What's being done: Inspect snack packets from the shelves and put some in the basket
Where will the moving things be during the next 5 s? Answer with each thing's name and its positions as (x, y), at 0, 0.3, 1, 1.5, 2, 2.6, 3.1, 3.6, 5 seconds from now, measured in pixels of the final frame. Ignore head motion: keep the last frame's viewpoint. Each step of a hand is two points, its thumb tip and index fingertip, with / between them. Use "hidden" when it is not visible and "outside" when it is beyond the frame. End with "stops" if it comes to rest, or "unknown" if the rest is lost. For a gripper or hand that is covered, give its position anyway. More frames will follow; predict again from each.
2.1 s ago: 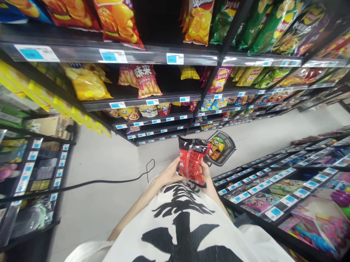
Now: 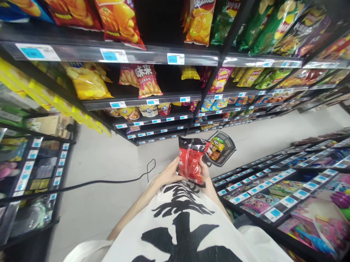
red and black snack bag: (192, 159) (189, 158) (184, 158) (187, 161) (183, 157) (184, 158) (182, 158) (180, 159) (177, 161)
left hand: (187, 179)/(187, 155) (183, 171)/(180, 148) (184, 167)/(177, 147) (187, 172)/(182, 149) (177, 164)/(183, 156) (181, 163)/(179, 150) (180, 159)/(178, 150) (178, 157)/(177, 152) (169, 151)/(173, 154)

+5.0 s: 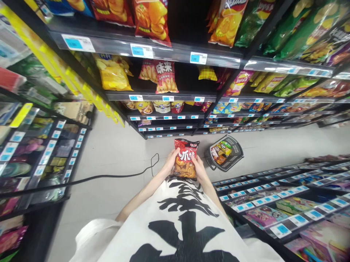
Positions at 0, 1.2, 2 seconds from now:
red and black snack bag: (185, 159) (181, 148) (189, 152)
left hand: (180, 148)/(182, 151) (179, 149)/(187, 151) (187, 156)/(183, 143)
right hand: (192, 155)/(190, 154) (201, 148)/(197, 154) (184, 160)/(189, 153)

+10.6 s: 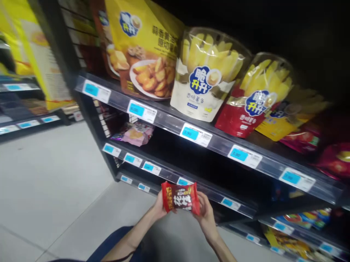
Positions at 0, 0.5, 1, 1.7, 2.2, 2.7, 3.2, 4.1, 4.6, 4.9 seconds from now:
small red peanut packet: (180, 197) (183, 201) (185, 201) (175, 213) (169, 215) (168, 215) (167, 228) (168, 232) (173, 232) (179, 235)
left hand: (167, 184)/(180, 191) (170, 187)/(178, 188) (168, 182)/(182, 187) (174, 186)/(178, 199) (168, 187)/(176, 192) (166, 188)/(174, 187) (175, 201)/(179, 211) (159, 205)/(165, 213) (175, 227)/(175, 221) (182, 228)/(181, 222)
right hand: (190, 212)/(197, 193) (200, 198)/(196, 196) (205, 196)/(203, 209) (187, 220)/(180, 229) (174, 240)/(174, 248) (174, 237)/(173, 245) (159, 259)/(160, 254) (174, 254)/(179, 255) (172, 257)/outside outside

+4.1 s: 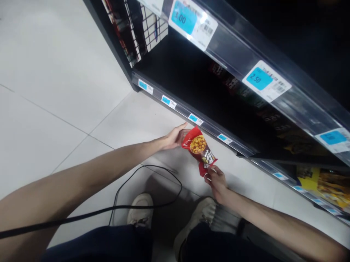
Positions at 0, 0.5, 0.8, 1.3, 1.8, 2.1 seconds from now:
small red peanut packet: (200, 150) (206, 152) (211, 155) (210, 170) stops
left hand: (190, 122)/(196, 132) (210, 147)/(208, 142) (217, 150)/(213, 145) (215, 168)/(214, 160) (202, 190)/(210, 175) (204, 187)/(208, 174)
right hand: (205, 167)/(209, 169) (204, 169)/(202, 173) (204, 190)/(204, 179) (205, 189)/(201, 174) (205, 190)/(202, 175) (203, 186)/(200, 174)

